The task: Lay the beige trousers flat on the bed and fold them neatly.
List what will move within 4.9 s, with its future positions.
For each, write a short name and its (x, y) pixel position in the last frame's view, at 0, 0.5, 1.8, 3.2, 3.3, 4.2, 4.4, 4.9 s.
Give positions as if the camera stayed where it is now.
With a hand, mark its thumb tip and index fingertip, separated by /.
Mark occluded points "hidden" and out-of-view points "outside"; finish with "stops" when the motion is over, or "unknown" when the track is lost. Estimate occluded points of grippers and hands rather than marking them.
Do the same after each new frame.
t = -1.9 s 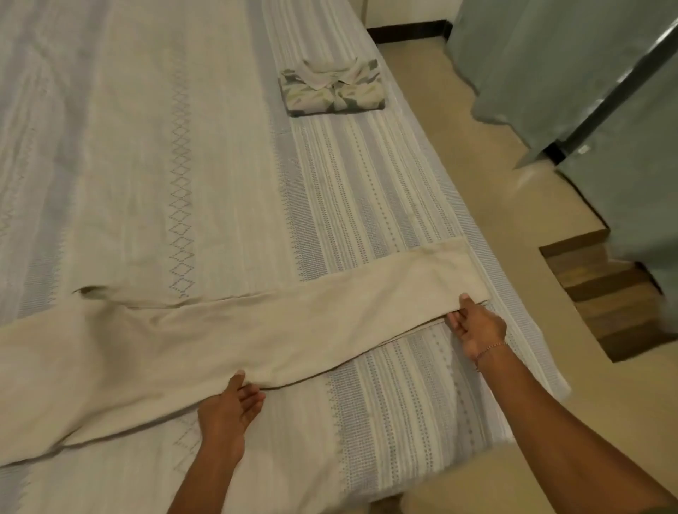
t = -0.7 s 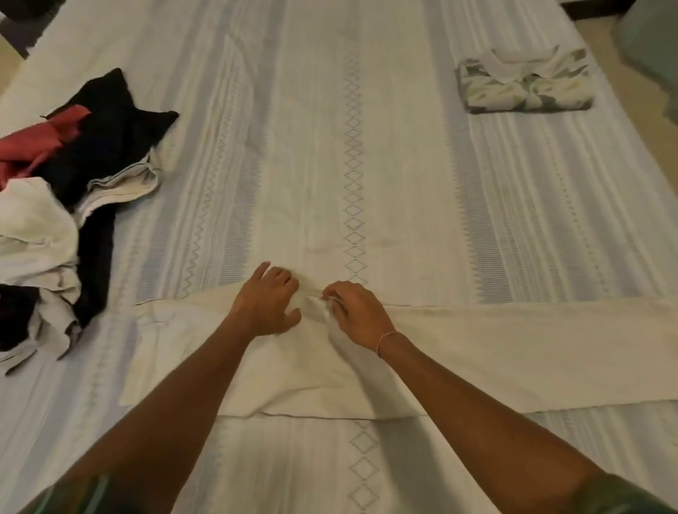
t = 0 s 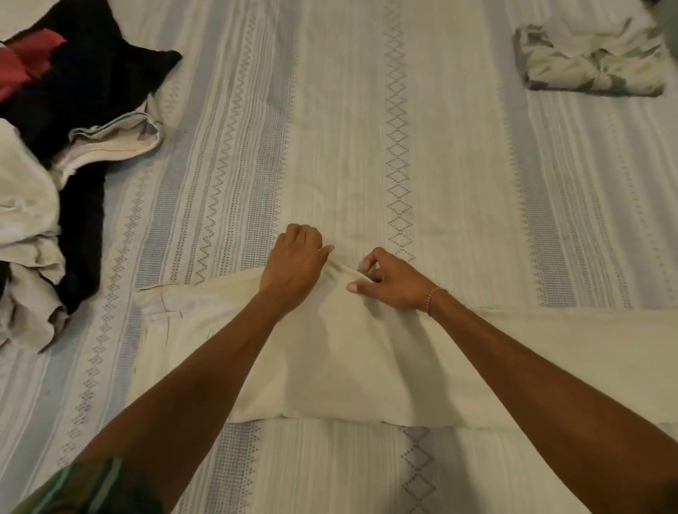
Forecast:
cream-beige trousers: (418, 362) (380, 365) (431, 356) (488, 358) (499, 362) (462, 364) (420, 359) (409, 355)
left hand: (322, 247)/(310, 249) (287, 306)/(272, 282) (394, 348)/(378, 300) (663, 360)/(623, 303) (661, 349)/(622, 296) (560, 328)/(548, 338) (513, 324)/(511, 342) (532, 362)/(509, 315)
right hand: (349, 286)/(364, 274) (298, 252)/(316, 264) (461, 293)/(468, 300) outside outside (623, 379)/(598, 357) (545, 377)/(557, 322) (625, 341)/(636, 333)

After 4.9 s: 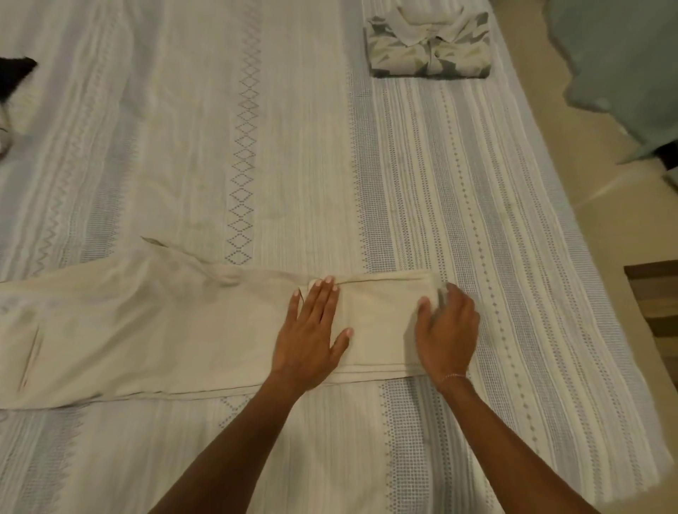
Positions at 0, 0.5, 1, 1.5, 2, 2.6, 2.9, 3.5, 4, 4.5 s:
cream-beige trousers: (222, 331) (258, 330) (310, 320) (243, 324) (234, 330) (230, 327) (105, 356) (112, 338) (125, 334) (136, 338)
left hand: (346, 326)/(331, 286) (392, 330)/(372, 282) (476, 316)/(442, 271) (323, 286)/(335, 278) (313, 313)/(301, 281) (326, 315)/(305, 281) (242, 259)/(252, 281) (65, 293)/(93, 290) (83, 305)/(75, 329) (72, 309)/(84, 341)
right hand: (424, 299)/(440, 291) (466, 289)/(478, 314) (544, 266)/(563, 303) (369, 303)/(365, 288) (334, 313)/(356, 273) (366, 286)/(369, 278) (222, 300)/(220, 290) (134, 355)/(182, 284) (127, 346)/(173, 281) (196, 290)/(242, 271)

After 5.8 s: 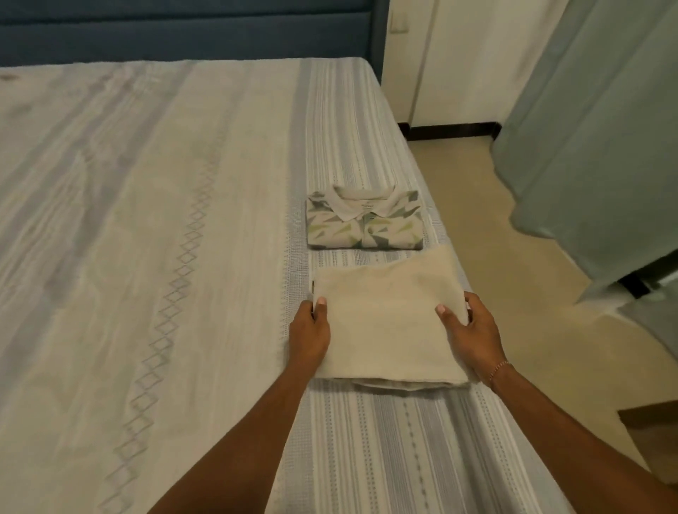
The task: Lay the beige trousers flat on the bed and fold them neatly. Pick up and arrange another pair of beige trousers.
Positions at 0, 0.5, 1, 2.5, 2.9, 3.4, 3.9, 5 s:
left hand: (320, 298)/(325, 317) (393, 334)/(367, 279) (392, 360)/(360, 283) outside outside outside outside outside
right hand: (440, 306)/(446, 298) (390, 319)/(411, 278) (389, 321)/(411, 283) outside outside outside outside unknown

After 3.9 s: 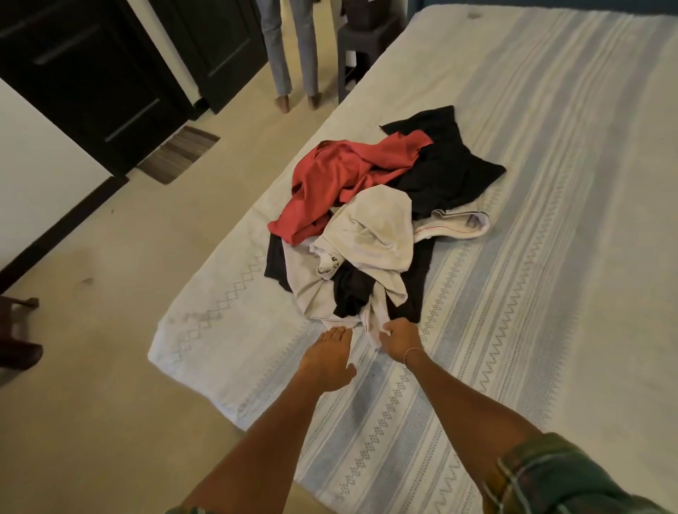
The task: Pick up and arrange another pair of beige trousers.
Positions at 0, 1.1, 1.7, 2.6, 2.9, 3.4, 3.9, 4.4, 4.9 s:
grey-beige trousers: (360, 246) (408, 257) (502, 312) outside outside outside outside outside outside
left hand: (355, 361)/(348, 323) (508, 265)/(522, 271) (594, 293)/(641, 337) unknown
right hand: (380, 336)/(383, 336) (547, 301)/(528, 325) outside outside unknown

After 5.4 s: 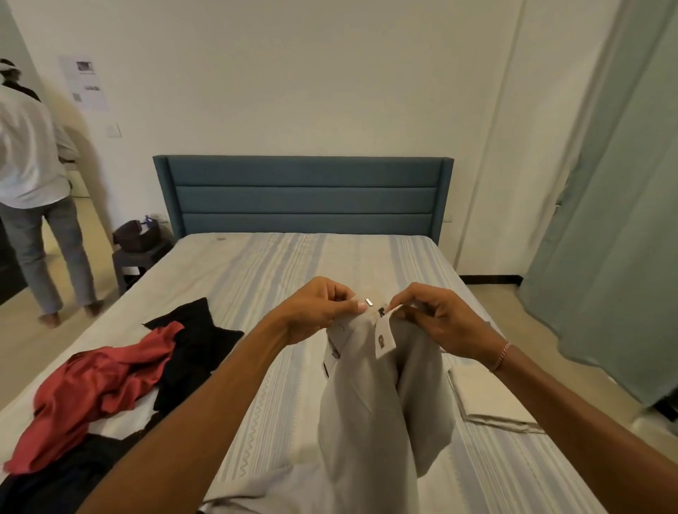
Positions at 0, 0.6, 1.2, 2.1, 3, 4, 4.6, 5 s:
grey-beige trousers: (376, 413) (412, 420) (418, 413) (408, 441) (411, 448) (411, 427) (394, 417) (377, 396)
left hand: (367, 303)/(364, 313) (420, 315)/(420, 319) (428, 314)/(408, 325) (400, 339)/(405, 341) (404, 328)/(400, 347) (391, 355)/(366, 358) (324, 325)/(298, 327) (294, 293)/(285, 288)
right hand: (402, 310)/(387, 307) (424, 323)/(430, 312) (436, 315)/(432, 307) (414, 348)/(411, 352) (416, 356)/(408, 339) (439, 343)/(449, 336) (468, 350)/(467, 357) (477, 336)/(489, 343)

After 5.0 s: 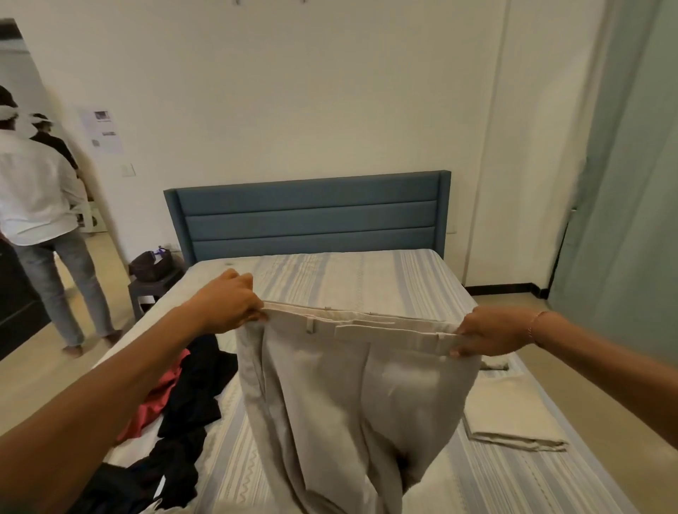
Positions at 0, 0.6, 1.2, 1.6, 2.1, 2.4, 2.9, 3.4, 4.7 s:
grey-beige trousers: (350, 413) (348, 395) (357, 380) (340, 369) (381, 366) (383, 372) (388, 383) (396, 380) (390, 387)
left hand: (269, 314)/(263, 310) (266, 287)/(255, 267) (290, 235)/(274, 245) (318, 216)/(303, 228) (324, 271)/(338, 250) (353, 287)/(354, 281) (401, 330)/(367, 281) (363, 292)/(354, 279) (340, 291)/(343, 267)
right hand: (448, 349)/(463, 355) (449, 285)/(453, 289) (431, 295)/(461, 291) (365, 280)/(380, 269) (390, 222)/(388, 230) (390, 223)/(390, 229) (401, 223)/(403, 231) (424, 241)/(426, 248) (401, 284)/(400, 270)

